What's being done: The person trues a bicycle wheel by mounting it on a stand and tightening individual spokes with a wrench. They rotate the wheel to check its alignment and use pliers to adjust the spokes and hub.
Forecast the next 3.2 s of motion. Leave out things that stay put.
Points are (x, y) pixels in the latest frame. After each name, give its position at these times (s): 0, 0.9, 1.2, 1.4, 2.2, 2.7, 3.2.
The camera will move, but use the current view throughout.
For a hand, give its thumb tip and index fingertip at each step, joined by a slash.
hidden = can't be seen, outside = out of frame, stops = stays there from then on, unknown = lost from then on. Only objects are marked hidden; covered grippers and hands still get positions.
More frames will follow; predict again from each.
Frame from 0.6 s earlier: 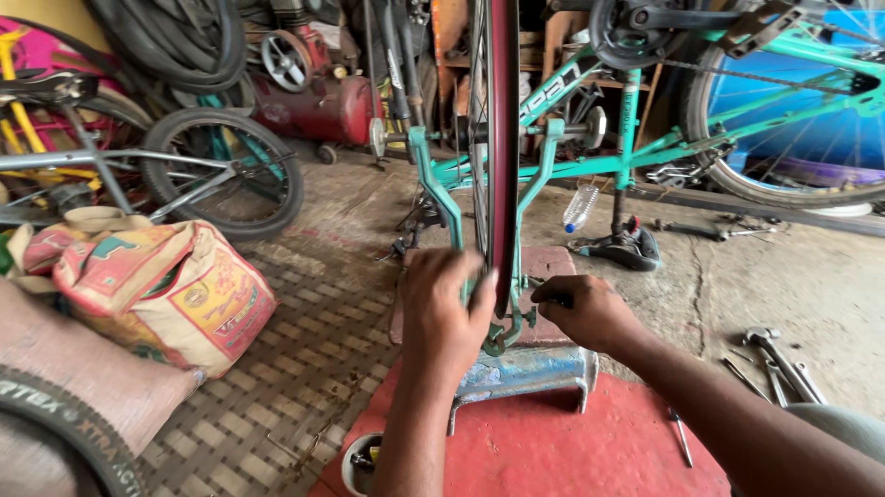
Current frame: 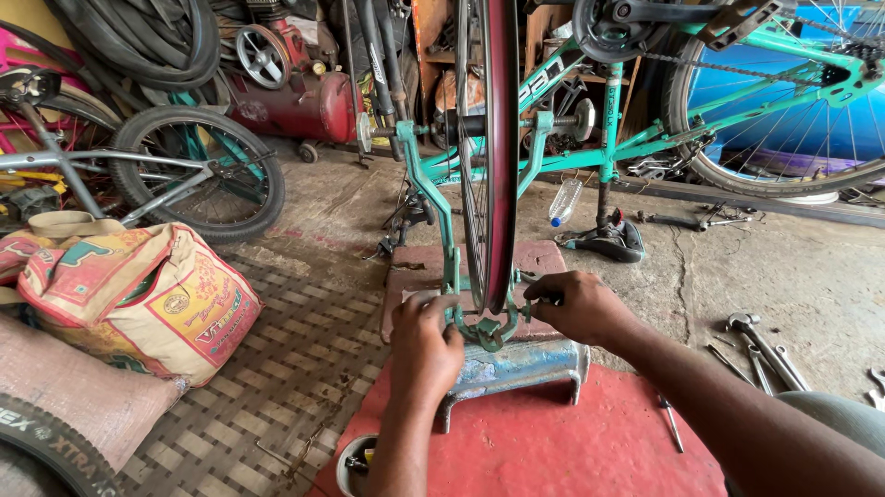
bicycle wheel with dark red rim: (494, 145) (489, 146) (488, 148) (485, 148) (482, 142) (441, 146) (444, 163)
small round metal spoke wrench: hidden hidden hidden hidden (524, 316) (488, 282) (478, 287)
left hand: (449, 327)/(452, 299) (462, 330)/(469, 312) (465, 329)/(470, 312) (467, 327)/(468, 313) (480, 288)/(470, 285) (473, 327)/(468, 316) (482, 320)/(477, 305)
right hand: (534, 311)/(531, 298) (524, 304)/(537, 319) (524, 305)/(534, 325) (524, 306)/(534, 327) (523, 308)/(528, 323) (500, 279)/(486, 268) (482, 275)/(479, 275)

